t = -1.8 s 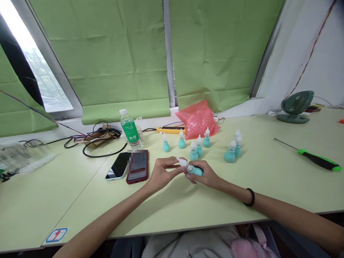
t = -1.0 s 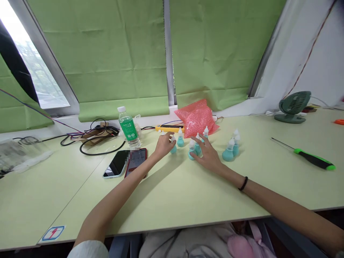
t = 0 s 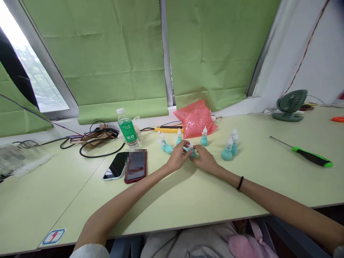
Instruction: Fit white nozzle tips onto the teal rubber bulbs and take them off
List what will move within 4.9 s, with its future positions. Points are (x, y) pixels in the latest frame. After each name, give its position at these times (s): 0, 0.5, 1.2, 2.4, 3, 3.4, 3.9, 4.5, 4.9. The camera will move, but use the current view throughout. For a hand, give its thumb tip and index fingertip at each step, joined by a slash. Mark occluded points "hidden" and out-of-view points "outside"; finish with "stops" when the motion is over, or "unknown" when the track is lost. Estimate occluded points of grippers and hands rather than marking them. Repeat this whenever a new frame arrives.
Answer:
teal rubber bulb with white nozzle: (168, 149) (168, 149) (168, 149) (162, 153) (168, 150) (173, 147) stops
teal rubber bulb: (194, 154) (193, 154) (193, 157) (191, 153) (190, 155) (190, 155) (190, 155) (196, 155) (191, 171)
teal rubber bulb: (188, 149) (188, 149) (187, 150) (195, 149) (193, 151) stops
white nozzle tip: (191, 145) (195, 145) (199, 146) (190, 141) (190, 142) (190, 142) (190, 142) (195, 144) (175, 164)
clear plastic nozzle collar: (193, 148) (195, 149) (196, 150) (191, 146) (190, 147) (190, 147) (190, 147) (195, 149) (181, 167)
white nozzle tip: (187, 144) (180, 149) (179, 142) (197, 139) (193, 138) stops
clear plastic nozzle collar: (189, 146) (183, 149) (182, 145) (196, 143) hidden hidden hidden hidden (192, 143)
left hand: (192, 152)/(192, 144) (178, 150)/(180, 144) (182, 146)/(183, 139) (158, 152)/(161, 148) (164, 149)/(169, 149) (173, 148)/(173, 151) (173, 148)/(174, 150) (175, 149)/(184, 146) (172, 165)/(176, 174)
right hand: (192, 157)/(192, 151) (193, 155)/(195, 151) (193, 156)/(194, 154) (190, 154)/(191, 152) (190, 154)/(189, 150) (189, 154)/(188, 150) (189, 155)/(188, 151) (192, 156)/(191, 151) (187, 174)/(186, 172)

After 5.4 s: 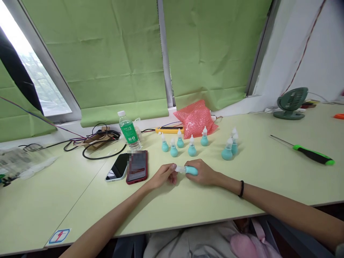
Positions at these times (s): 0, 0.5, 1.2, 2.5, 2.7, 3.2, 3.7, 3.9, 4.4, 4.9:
teal rubber bulb: (191, 171) (192, 170) (192, 166) (189, 174) (188, 175) (193, 159) (189, 162) (187, 159) stops
white nozzle tip: (177, 169) (172, 163) (171, 167) hidden hidden hidden hidden hidden hidden hidden
clear plastic nozzle collar: (182, 170) (182, 169) (180, 166) (178, 174) (176, 175) (169, 162) (176, 166) (177, 169) stops
left hand: (176, 164)/(177, 177) (172, 159)/(173, 172) (168, 170)/(175, 164) (182, 172)/(177, 182) (179, 168)/(175, 180) (169, 156)/(171, 169) (175, 163)/(180, 161) (179, 168)/(179, 164) (182, 173)/(177, 168) (182, 172)/(176, 169)
right hand: (190, 174)/(187, 173) (189, 173)/(187, 173) (188, 170)/(186, 165) (183, 180)/(183, 175) (183, 178)/(185, 175) (189, 160)/(189, 157) (190, 160)/(189, 156) (189, 163)/(188, 155) (185, 174)/(179, 170) (183, 173)/(180, 167)

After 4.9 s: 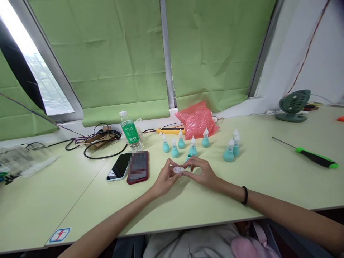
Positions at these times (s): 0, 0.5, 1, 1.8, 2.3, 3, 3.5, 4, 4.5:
clear plastic nozzle collar: (178, 170) (179, 172) (180, 173) (180, 174) (181, 174) (181, 175) (182, 177) (182, 177) (180, 175)
left hand: (183, 173)/(177, 169) (183, 174)/(178, 172) (182, 176)/(180, 174) (179, 176)/(183, 176) (179, 176)/(183, 173) (178, 176)/(183, 173) (176, 178)/(183, 178) (179, 179)/(184, 179) (182, 177)/(180, 176)
right hand: (185, 173)/(182, 168) (186, 173)/(182, 173) (185, 174)/(182, 171) (185, 175)/(182, 172) (186, 174)/(182, 173) (187, 172)/(183, 171) (187, 175)/(184, 175) (188, 176)/(186, 178) (187, 176)/(182, 173)

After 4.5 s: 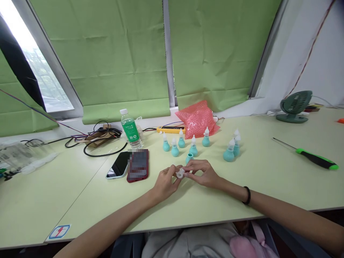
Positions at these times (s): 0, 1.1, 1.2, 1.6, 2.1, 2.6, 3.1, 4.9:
clear plastic nozzle collar: (180, 173) (181, 176) (182, 176) (181, 174) (179, 173) (179, 171) (178, 171) (168, 161)
left hand: (182, 176)/(180, 175) (178, 177)/(183, 177) (178, 177)/(183, 176) (181, 178)/(183, 175) (181, 176)/(178, 174) (182, 175)/(178, 172) (182, 174)/(177, 172) (167, 163)/(170, 157)

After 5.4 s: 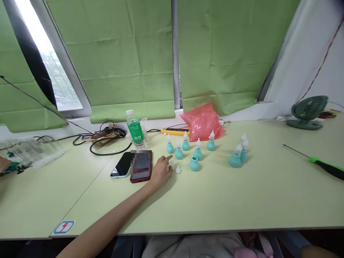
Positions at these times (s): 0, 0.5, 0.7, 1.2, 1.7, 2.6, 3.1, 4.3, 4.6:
teal rubber bulb: (194, 165) (194, 165) (194, 165) (194, 165) (194, 165) (203, 152) stops
teal rubber bulb: (198, 154) (198, 154) (198, 154) (204, 152) (192, 188) (183, 183) (180, 182) (194, 180) (193, 185)
white nozzle tip: (198, 142) (198, 142) (198, 142) (208, 142) (181, 169) (185, 168) (190, 174) (192, 167) (192, 167)
clear plastic nozzle collar: (198, 147) (198, 147) (198, 147) (206, 146) (186, 176) (184, 174) (186, 178) (183, 177) (183, 183)
left hand: (170, 167)/(173, 157) (177, 170)/(181, 166) (177, 172)/(182, 169) (186, 184)/(190, 182) (181, 177)/(184, 169) (187, 176)/(188, 173) (189, 179)/(191, 179) (188, 177)/(183, 183) (188, 175)/(182, 189)

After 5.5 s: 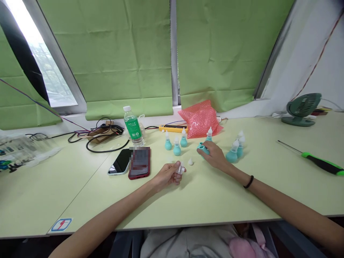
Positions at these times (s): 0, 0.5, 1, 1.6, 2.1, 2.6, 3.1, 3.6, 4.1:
teal rubber bulb: (204, 149) (202, 159) (202, 155) stops
clear plastic nozzle collar: (181, 169) (183, 169) (184, 171) (187, 168) (188, 171) stops
left hand: (180, 161)/(186, 173) (181, 162)/(187, 168) (183, 165)/(192, 170) (187, 171)/(191, 174) (186, 174)/(186, 175) (185, 171)/(187, 174) (185, 171)/(187, 174) (186, 172)/(188, 174) (183, 172)/(185, 174)
right hand: (199, 149)/(202, 151) (198, 152)/(199, 146) (186, 177)/(181, 162) (188, 175)/(184, 162) (187, 178)/(185, 166) (187, 177)/(185, 166) (188, 180)/(185, 167) (188, 175)/(186, 164) (189, 179)/(185, 167)

